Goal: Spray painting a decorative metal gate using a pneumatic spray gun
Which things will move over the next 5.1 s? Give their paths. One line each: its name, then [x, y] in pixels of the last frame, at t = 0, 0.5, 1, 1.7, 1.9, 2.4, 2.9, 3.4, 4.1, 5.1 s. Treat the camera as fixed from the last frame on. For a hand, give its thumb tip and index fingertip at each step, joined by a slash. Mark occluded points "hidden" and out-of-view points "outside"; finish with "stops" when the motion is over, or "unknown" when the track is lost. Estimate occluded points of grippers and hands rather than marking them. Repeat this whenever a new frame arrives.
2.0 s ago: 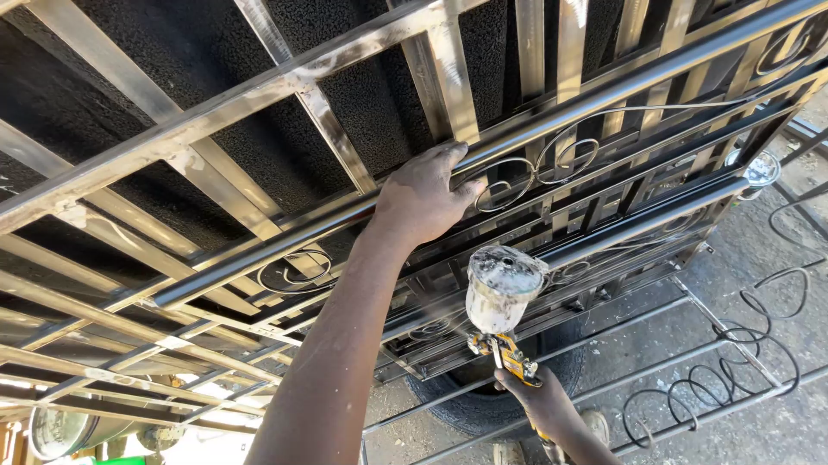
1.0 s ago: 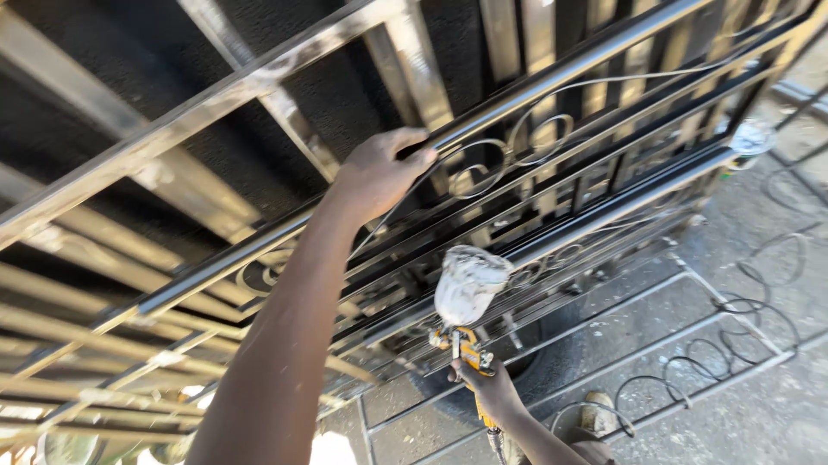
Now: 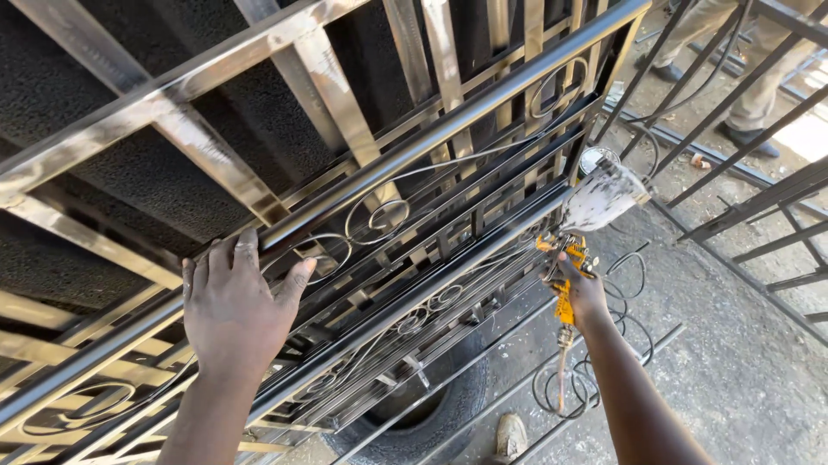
orange spray gun with paint cup: [578, 238] [594, 224] [608, 233] [605, 238] [601, 249] [555, 289] [544, 305] [516, 327] [496, 304] [615, 205]
metal railing panel with scrollwork: [349, 282] [368, 274] [371, 268] [367, 264] [360, 267] [356, 267] [341, 276] [344, 283] [348, 292] [384, 270]
left hand: [308, 262]/[246, 234] [382, 218]/[312, 181] [373, 199]/[305, 175] [367, 191]/[303, 168] [366, 192]/[297, 164] [373, 202]/[305, 165] [372, 216]/[308, 170] [377, 232]/[317, 176] [368, 240]/[325, 178] [371, 221]/[299, 179]
right hand: [570, 253]/[563, 265] [571, 259]/[568, 260] [587, 276]/[587, 275] [584, 281]/[585, 278] [581, 295]/[571, 294] [529, 329]/[524, 322] [514, 347]/[508, 346] [481, 367]/[476, 367] [470, 348]/[464, 352] [595, 246]/[594, 237]

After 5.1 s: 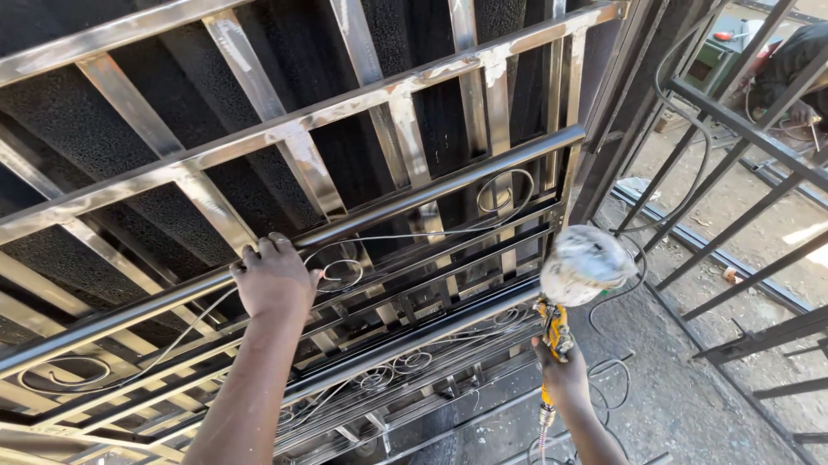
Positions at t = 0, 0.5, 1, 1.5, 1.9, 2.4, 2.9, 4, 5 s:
orange spray gun with paint cup: [561, 305] [540, 302] [645, 244] [645, 221] [642, 228] [636, 234] [624, 281] [467, 330] [616, 252]
metal railing panel with scrollwork: [323, 320] [321, 317] [327, 315] [331, 320] [332, 321] [332, 322] [330, 330] [286, 357] [287, 344]
left hand: [321, 277]/[272, 233] [319, 271]/[265, 229] [324, 268]/[267, 230] [322, 273]/[271, 241] [326, 273]/[271, 235] [328, 261]/[275, 241] [298, 269]/[279, 262] [268, 299]/[266, 315] [264, 287]/[267, 301]
right hand: [535, 340]/[540, 332] [541, 325]/[559, 313] [611, 283]/[605, 281] [617, 259]/[608, 262] [611, 272]/[600, 268] [605, 279]/[595, 280] [615, 336]/[597, 324] [446, 389]/[445, 400] [579, 279]/[589, 275]

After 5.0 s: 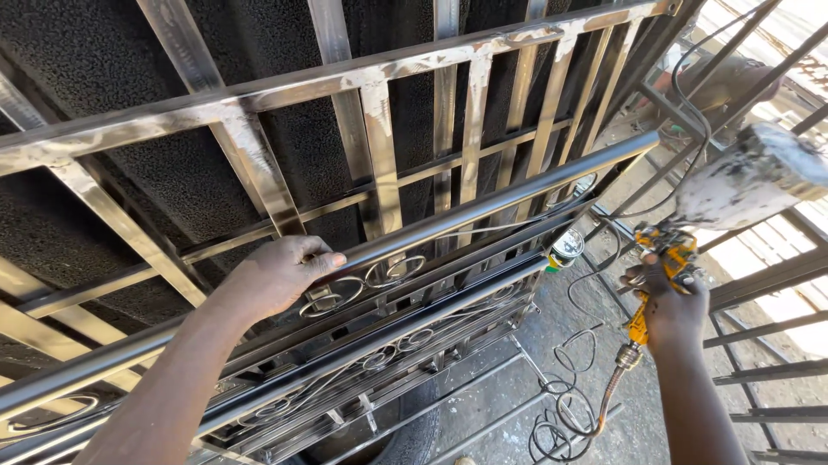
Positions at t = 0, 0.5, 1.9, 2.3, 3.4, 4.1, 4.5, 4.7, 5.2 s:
orange spray gun with paint cup: [683, 230] [492, 275] [136, 367] [27, 399] [508, 252] [403, 309] [401, 315] [379, 319] [335, 348]
metal railing panel with scrollwork: [369, 323] [353, 307] [318, 327] [311, 341] [329, 326] [356, 307] [353, 308] [355, 308] [349, 322]
left hand: [343, 259]/[334, 275] [172, 275]/[186, 265] outside outside outside outside outside outside outside
right hand: [647, 254]/[648, 251] [478, 326]/[472, 332] [153, 424]/[175, 446] outside/[86, 443] [483, 301]/[500, 301] [392, 370]/[387, 371] [385, 378]/[379, 381] [378, 378]/[377, 383] [333, 413]/[331, 427]

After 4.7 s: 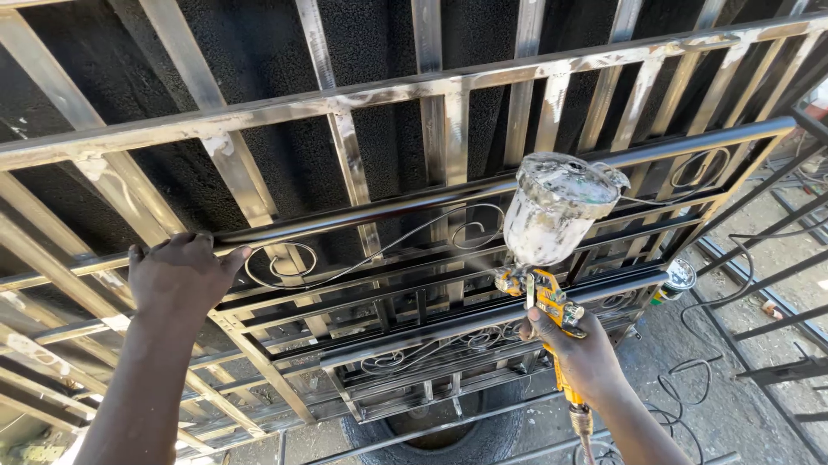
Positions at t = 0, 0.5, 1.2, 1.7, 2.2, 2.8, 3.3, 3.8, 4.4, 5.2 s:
orange spray gun with paint cup: [538, 266] [508, 278] [390, 297] [375, 296] [402, 311] [562, 259] [575, 280] [586, 285] [622, 277] [643, 271]
metal railing panel with scrollwork: [502, 264] [499, 273] [494, 272] [492, 277] [490, 271] [507, 274] stops
left hand: [246, 247]/[208, 248] [245, 254]/[209, 248] [223, 259]/[208, 259] [196, 281]/[202, 271] [211, 274]/[204, 262] [219, 273]/[202, 267] [223, 269]/[207, 263] [228, 273]/[205, 266] [228, 274]/[211, 242] [325, 260]/[307, 215]
right hand: [533, 314]/[527, 322] [502, 328]/[495, 343] [385, 343]/[388, 366] [361, 346]/[360, 357] [394, 359]/[386, 369] [537, 297]/[529, 297] [555, 323]/[542, 327] [564, 323]/[550, 334] [603, 312]/[586, 327] [630, 311]/[615, 324]

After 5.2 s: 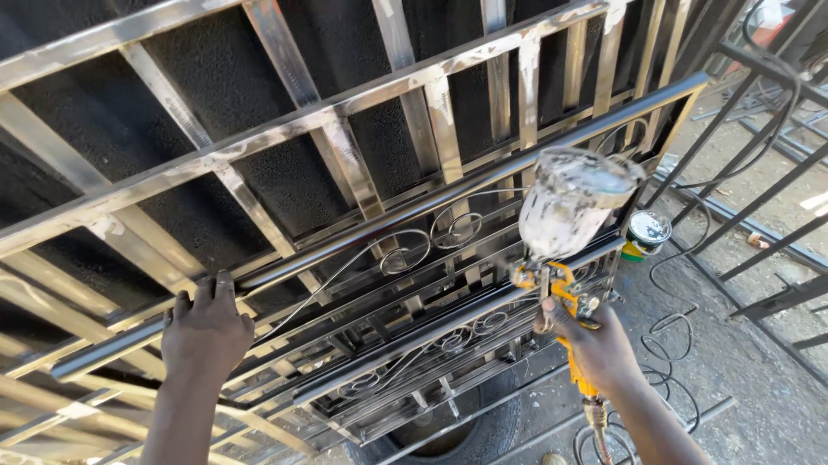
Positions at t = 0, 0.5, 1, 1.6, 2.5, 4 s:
orange spray gun with paint cup: [554, 261] [611, 212] [771, 211] [686, 295] [789, 413] [611, 414]
metal railing panel with scrollwork: [433, 282] [438, 281] [465, 272] [499, 311] [563, 409] outside
left hand: [243, 316]/[220, 273] [351, 276]/[325, 238] [458, 239]/[410, 211] [485, 307]/[454, 308] [536, 329]/[485, 387] outside
right hand: [545, 305]/[539, 318] [583, 248]/[577, 257] [733, 249]/[716, 253] [665, 333]/[644, 336] outside/[749, 445] outside/[594, 448]

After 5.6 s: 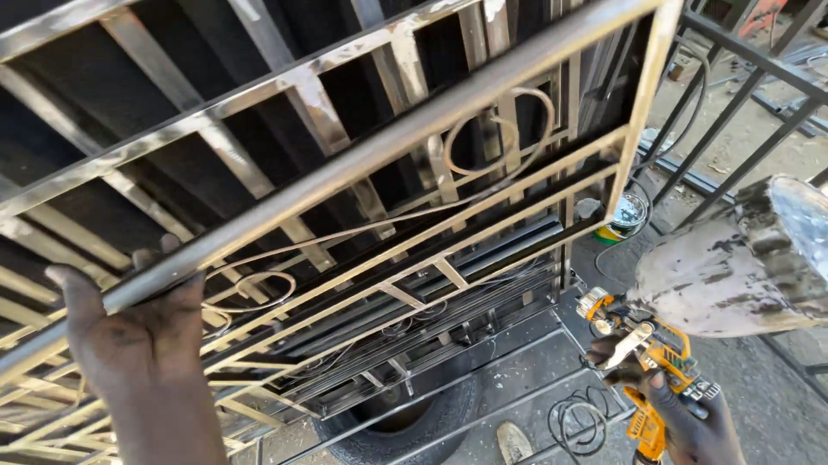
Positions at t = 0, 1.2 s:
orange spray gun with paint cup: [662, 328] [639, 257]
metal railing panel with scrollwork: [239, 355] [331, 244]
left hand: [58, 270]/[98, 259] [254, 171]/[282, 176]
right hand: [653, 378]/[630, 349] [597, 288]/[584, 275]

